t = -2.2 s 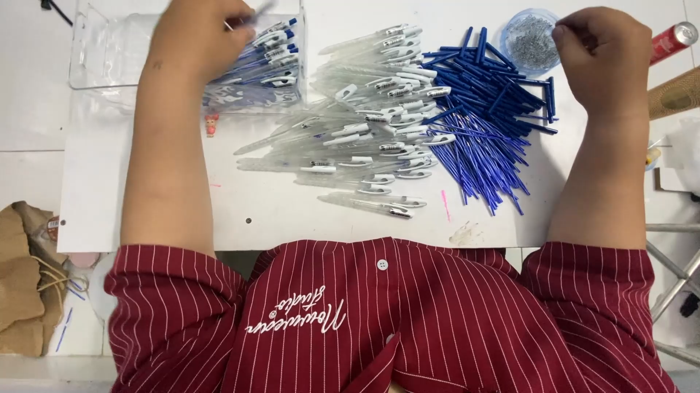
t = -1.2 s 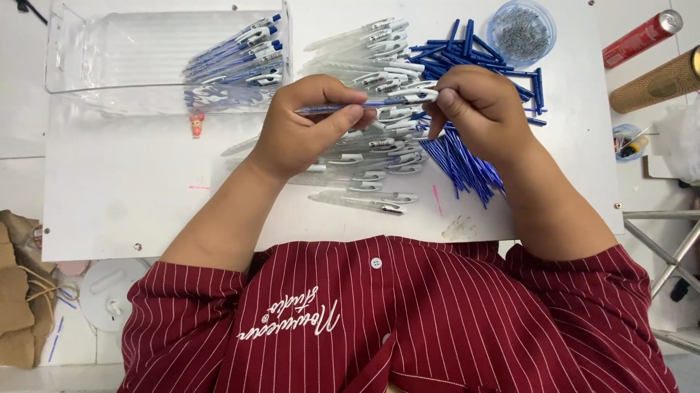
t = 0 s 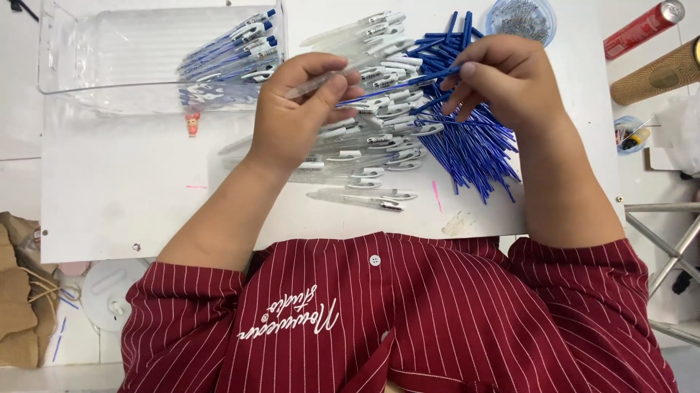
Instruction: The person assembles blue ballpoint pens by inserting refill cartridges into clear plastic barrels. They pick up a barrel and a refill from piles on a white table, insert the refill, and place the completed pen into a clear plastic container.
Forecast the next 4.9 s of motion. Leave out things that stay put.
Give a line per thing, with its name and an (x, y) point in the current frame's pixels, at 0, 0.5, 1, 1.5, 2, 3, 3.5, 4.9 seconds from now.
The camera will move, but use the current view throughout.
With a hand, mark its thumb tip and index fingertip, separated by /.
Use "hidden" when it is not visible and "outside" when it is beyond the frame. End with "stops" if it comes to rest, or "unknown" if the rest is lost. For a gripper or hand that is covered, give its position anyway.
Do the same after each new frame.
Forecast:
clear pen barrel with white clip: (342, 69) (336, 70) (364, 85) (349, 72) (377, 103) (378, 97) (375, 100) (380, 93)
dark blue plastic pen tube: (435, 76) (460, 44) hidden hidden hidden hidden hidden hidden
thin blue ink refill: (377, 93) (378, 68) (393, 95) hidden hidden hidden hidden hidden
left hand: (341, 82)/(345, 67) (338, 76)/(334, 68) (363, 101)/(366, 89) (347, 86)/(345, 79) (372, 116)/(377, 108) (379, 106)/(392, 94) (380, 101)/(394, 99) (380, 94)/(383, 80)
right hand: (464, 70)/(454, 69) (497, 40)/(487, 37) (424, 114)/(415, 80) (481, 90)/(481, 96) (474, 52)/(434, 69) (437, 64)/(391, 117) (424, 71)/(390, 116) (418, 72)/(391, 122)

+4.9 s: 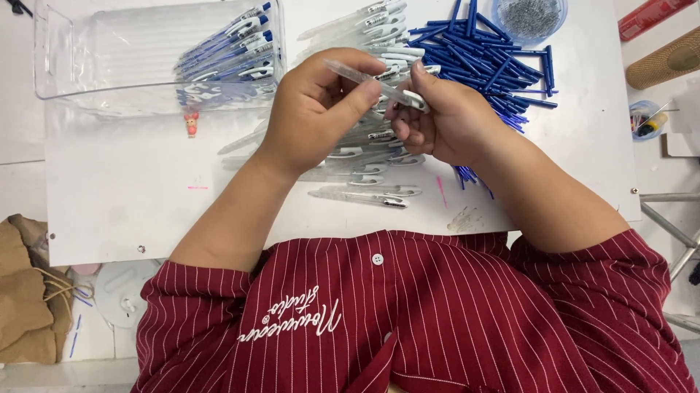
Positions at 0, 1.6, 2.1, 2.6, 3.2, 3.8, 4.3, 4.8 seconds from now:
clear pen barrel with white clip: (377, 85) (279, 65) hidden hidden hidden hidden hidden hidden
left hand: (376, 86)/(379, 71) (300, 42)/(306, 22) (245, 45)/(222, 43) unknown
right hand: (417, 62)/(390, 115) outside/(604, 40) unknown

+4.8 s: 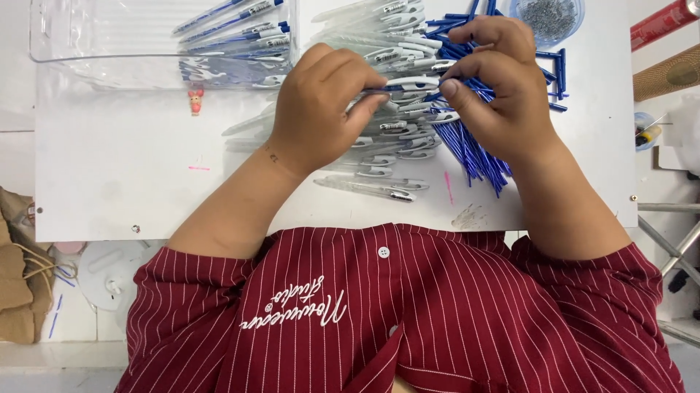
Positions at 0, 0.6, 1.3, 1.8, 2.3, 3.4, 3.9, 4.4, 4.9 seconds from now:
clear pen barrel with white clip: (388, 86) (375, 64) (482, 70) (432, 23) (375, 21) (389, 48) (388, 44) (387, 43) (374, 29)
left hand: (386, 92)/(378, 89) (368, 70)/(363, 66) (462, 30)/(444, 68) outside/(406, 20) (367, 22)/(359, 25) (375, 47)/(372, 46) (374, 47)/(371, 43) (373, 46)/(370, 43) (368, 30)/(360, 32)
right hand: (445, 80)/(449, 81) (544, 33)/(537, 22) (527, 12)/(450, 43) (500, 31)/(490, 60) (501, 40)/(502, 58) (475, 92)/(487, 90) (488, 76)/(490, 38) (492, 84)/(470, 48) (542, 50)/(538, 48)

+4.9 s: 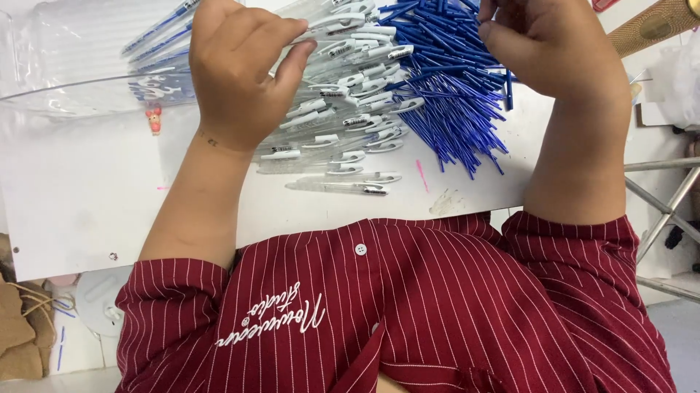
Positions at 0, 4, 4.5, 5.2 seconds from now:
clear pen barrel with white clip: (315, 28) hidden hidden (245, 29)
right hand: (495, 27)/(490, 26) (528, 36)/(533, 3) (498, 38)/(488, 28) outside/(350, 4)

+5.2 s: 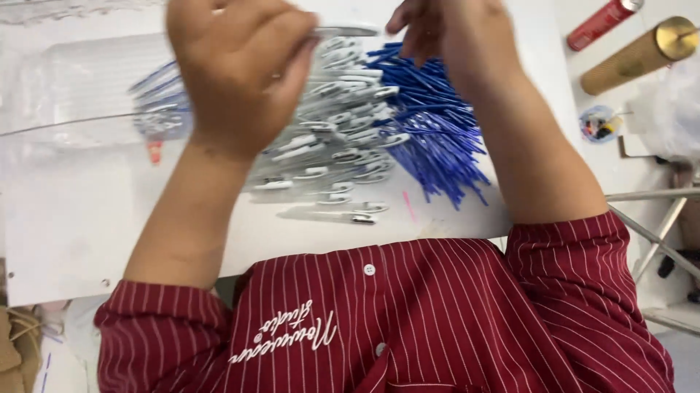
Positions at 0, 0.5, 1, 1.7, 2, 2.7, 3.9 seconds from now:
clear pen barrel with white clip: (326, 31) (363, 55) (367, 55) (170, 24) (196, 52) (221, 40) hidden
left hand: (313, 17)/(312, 30) (322, 17)/(333, 59) (337, 18)/(341, 56) (167, 35)/(172, 27) (194, 55)/(201, 47) (221, 47)/(221, 34) (242, 27)/(230, 6)
right hand: outside/(402, 16) (408, 2)/(374, 50) (411, 7)/(382, 62) outside/(452, 18) outside/(470, 11) outside/(543, 1) outside

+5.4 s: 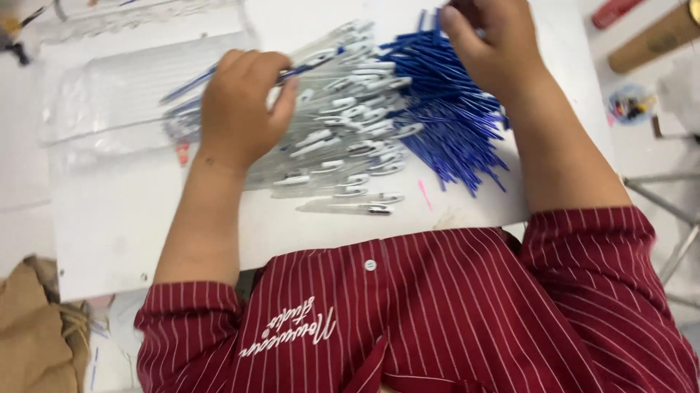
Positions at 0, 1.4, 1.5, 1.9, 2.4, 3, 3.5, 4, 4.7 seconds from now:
clear pen barrel with white clip: (301, 68) (345, 110) (349, 108) (335, 97) (319, 75) (334, 92) (326, 90) (315, 84) (286, 64)
thin blue ink refill: (297, 70) (342, 111) (346, 109) (328, 101) (307, 82) (313, 84) (319, 87) (342, 96) (412, 81)
dark blue plastic pen tube: (337, 51) (378, 105) (379, 102) (396, 81) hidden hidden hidden hidden hidden
left hand: (291, 77)/(289, 69) (335, 116)/(332, 110) (338, 116)/(335, 108) (331, 105)/(326, 100) (301, 90)/(299, 85) (321, 87)/(324, 86) (334, 90)/(343, 95) (319, 82)/(326, 85) (268, 57)/(280, 58)
right hand: (448, 11)/(458, 20) (390, 104)/(389, 100) (393, 104)/(394, 104) (412, 72)/(413, 95) (457, 51)/(453, 53) (436, 38)/(440, 50) (381, 91)/(377, 117) (373, 116)/(377, 124) (440, 91)/(431, 76)

